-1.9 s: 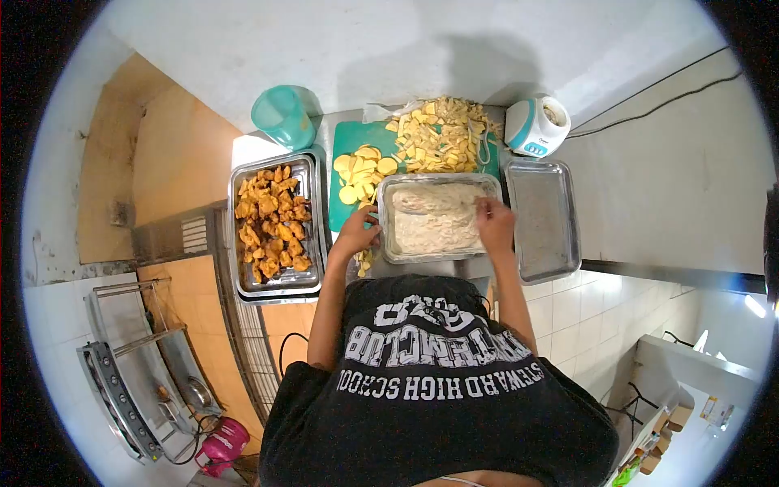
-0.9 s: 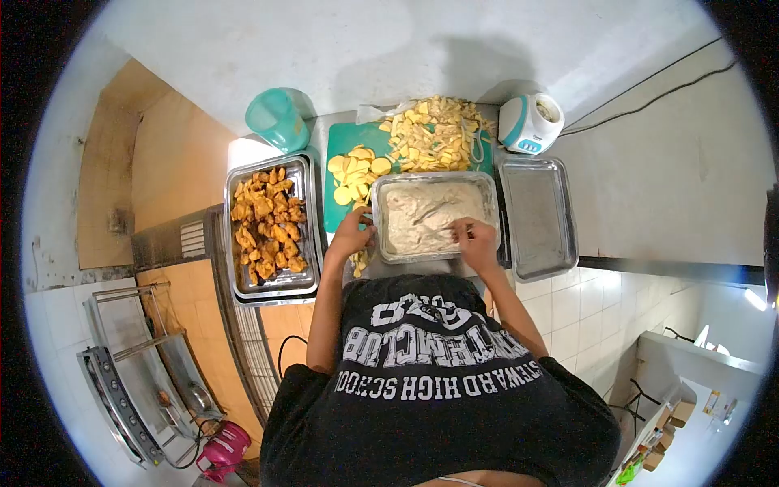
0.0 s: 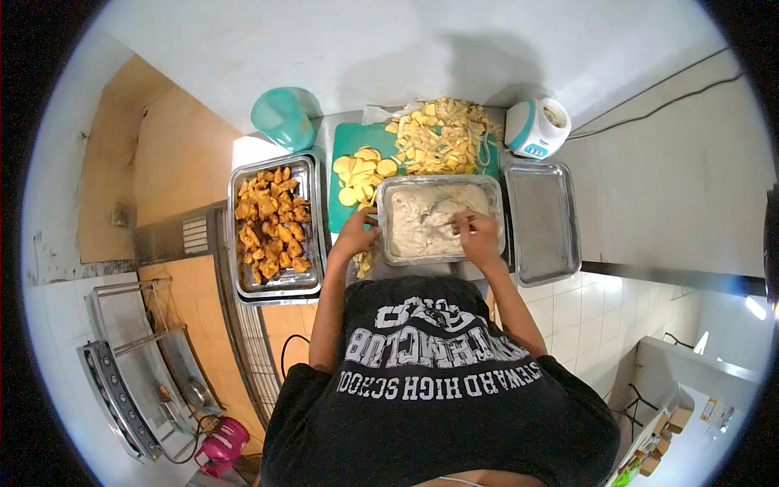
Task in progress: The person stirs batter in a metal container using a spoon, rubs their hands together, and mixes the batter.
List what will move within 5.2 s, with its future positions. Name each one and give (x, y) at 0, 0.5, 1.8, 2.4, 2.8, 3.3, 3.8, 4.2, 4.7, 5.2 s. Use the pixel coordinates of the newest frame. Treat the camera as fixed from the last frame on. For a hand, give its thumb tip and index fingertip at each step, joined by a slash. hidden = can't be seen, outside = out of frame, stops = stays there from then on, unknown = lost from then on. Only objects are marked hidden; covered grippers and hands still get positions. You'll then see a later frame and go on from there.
metal spoon: (448, 218) (449, 199) (420, 213) (483, 190) (419, 197) (441, 187) (402, 212) (434, 195) (396, 213) (417, 251)
left hand: (378, 226)/(375, 209) (378, 227)/(376, 210) (379, 225)/(377, 211) (376, 226)/(375, 208) (381, 230)/(381, 211) (378, 230)/(372, 189) stops
right hand: (456, 214)/(453, 217) (473, 189)/(473, 193) (431, 221)/(419, 215) (504, 180)/(500, 172) (426, 189)/(420, 180) (460, 183)/(454, 175) (412, 224)/(399, 218) (447, 192)/(442, 187) (410, 221)/(393, 215) (436, 252)/(416, 248)

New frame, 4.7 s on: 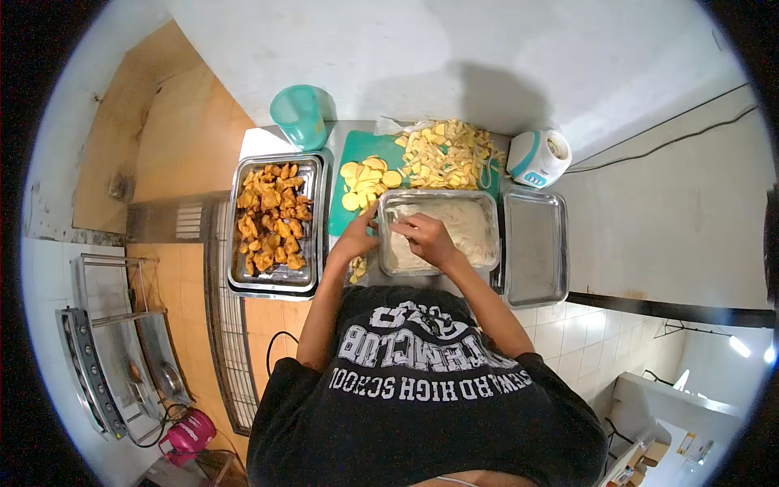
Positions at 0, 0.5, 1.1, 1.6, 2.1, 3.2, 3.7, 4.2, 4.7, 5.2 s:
metal spoon: (398, 222) (413, 261) (424, 240) (477, 250) (449, 211) (486, 242) (429, 237) (482, 216) (454, 218) (424, 220)
left hand: (377, 238)/(377, 198) (375, 238)/(374, 197) (377, 237)/(378, 198) (377, 238)/(380, 208) (376, 238)/(376, 212) (377, 219)/(374, 201) (370, 228)/(375, 208) (374, 230)/(376, 214) stops
right hand: (410, 231)/(395, 224) (432, 264)/(413, 258) (447, 244)/(436, 240) (494, 240)/(492, 234) (461, 204)/(458, 204) (506, 238)/(504, 230) (436, 222)/(432, 217) (496, 214)/(494, 205) (471, 217)/(466, 211) (438, 228)/(428, 214)

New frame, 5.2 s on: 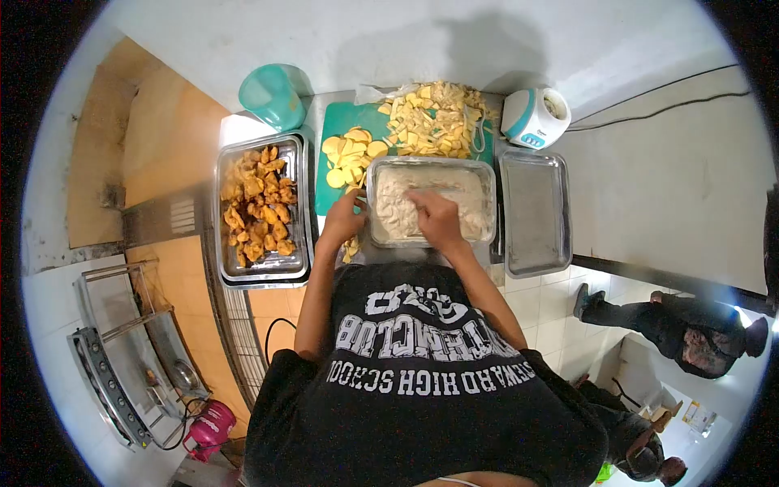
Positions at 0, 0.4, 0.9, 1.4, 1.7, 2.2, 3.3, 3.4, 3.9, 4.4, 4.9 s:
metal spoon: (414, 192) (461, 210) (433, 217) (419, 183) (443, 209) (420, 180) (473, 199) (482, 197) (456, 200) (483, 201) (438, 213)
left hand: (363, 209)/(363, 192) (354, 198)/(354, 186) (428, 213)/(451, 203) (413, 183)/(428, 165) (391, 175)/(399, 164) (372, 177)/(375, 166) (370, 186)/(373, 168) (377, 188)/(380, 170) (371, 190)/(374, 175) (372, 186)/(376, 173) (367, 181)/(371, 168)
right hand: (429, 200)/(417, 186) (485, 207)/(479, 202) (437, 218)/(436, 214) (432, 178)/(424, 171) (465, 207)/(460, 199) (433, 174)/(427, 168) (483, 201)/(478, 193) (502, 199)/(498, 190) (474, 202)/(468, 199) (502, 195)/(498, 190) (448, 213)/(443, 208)

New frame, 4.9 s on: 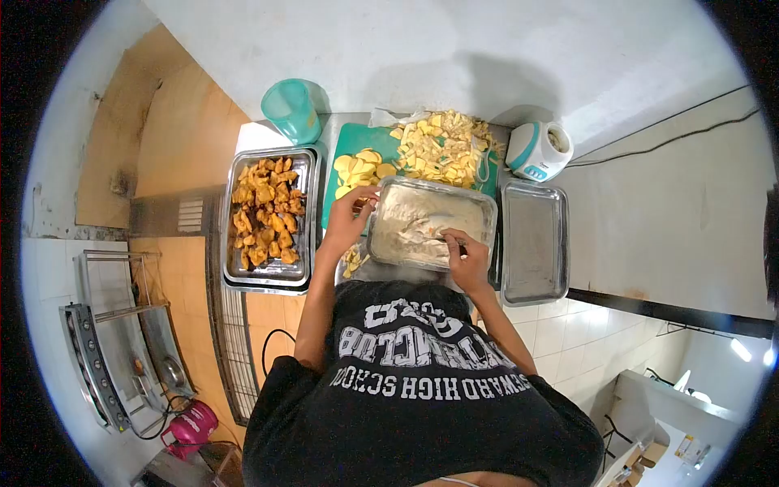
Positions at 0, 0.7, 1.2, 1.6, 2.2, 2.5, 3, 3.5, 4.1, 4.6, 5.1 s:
metal spoon: (438, 235) (456, 219) (440, 234) (442, 226) (448, 221) (457, 213) (454, 218) (445, 223) (472, 225) (432, 236) (430, 219)
left hand: (374, 199)/(379, 187) (386, 202)/(391, 189) (371, 208)/(375, 199) (382, 205)/(388, 194) (386, 206)/(390, 195) (377, 205)/(382, 194) (378, 206)/(383, 195) (378, 206)/(382, 195) (379, 206)/(384, 196) (388, 207)/(394, 197) (381, 203)/(385, 192)
right hand: (448, 235)/(443, 231) (471, 222)/(468, 213) (460, 238)/(457, 231) (459, 230)/(455, 221) (462, 220)/(458, 213) (476, 209)/(474, 203) (468, 214)/(467, 210) (463, 220)/(460, 216) (491, 221)/(488, 215) (446, 223)/(442, 218) (444, 209)/(441, 206)

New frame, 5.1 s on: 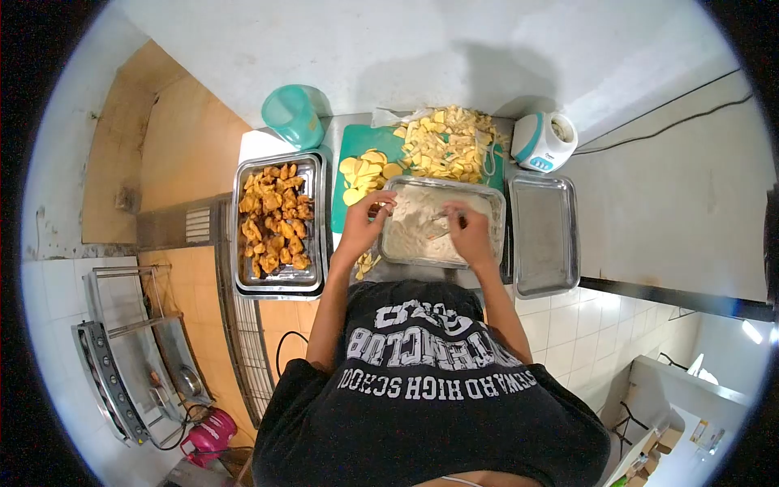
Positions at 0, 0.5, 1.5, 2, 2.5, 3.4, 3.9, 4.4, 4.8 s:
metal spoon: (439, 217) (492, 215) (417, 239) (389, 253) (388, 255) (391, 256) hidden hidden hidden
left hand: (389, 204)/(393, 193) (384, 204)/(388, 192) (397, 213)/(402, 199) (384, 209)/(387, 197) (379, 206)/(383, 192) (385, 209)/(386, 193) (420, 222)/(415, 223) (420, 219)/(413, 228) (418, 220)/(423, 222)
right hand: (453, 207)/(450, 203) (505, 208)/(501, 204) (430, 242)/(419, 233) (395, 263)/(388, 259) (395, 268)/(383, 263) (393, 267)/(389, 260) (401, 279)/(415, 267) (410, 276)/(417, 262) (412, 278)/(416, 264)

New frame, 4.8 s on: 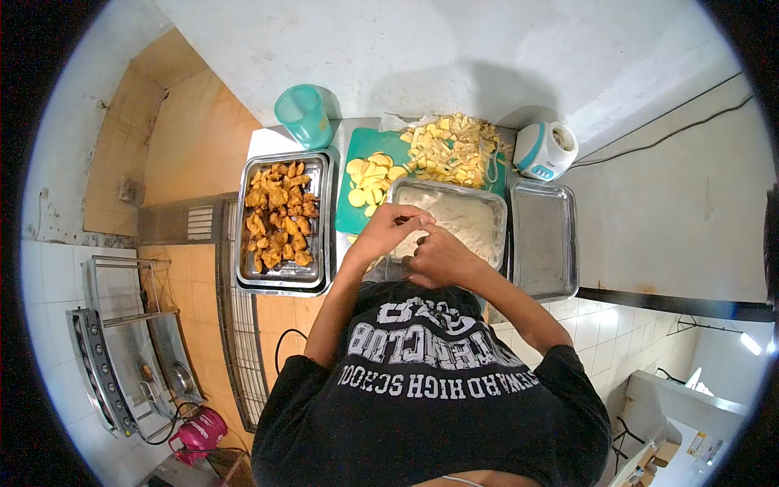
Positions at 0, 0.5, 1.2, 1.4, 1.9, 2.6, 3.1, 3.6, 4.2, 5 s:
left hand: (422, 217)/(427, 220) (413, 199)/(415, 199) (483, 235)/(478, 168) (493, 214)/(483, 139) (529, 300)/(540, 202) (593, 316)/(609, 258) (601, 218)/(599, 199) (593, 269)/(594, 250) (594, 257)/(595, 255) (606, 250)/(602, 257)
right hand: (414, 275)/(418, 262) (409, 262)/(411, 254) (521, 157)/(507, 120) (515, 173)/(498, 126) (610, 231)/(604, 161) unknown

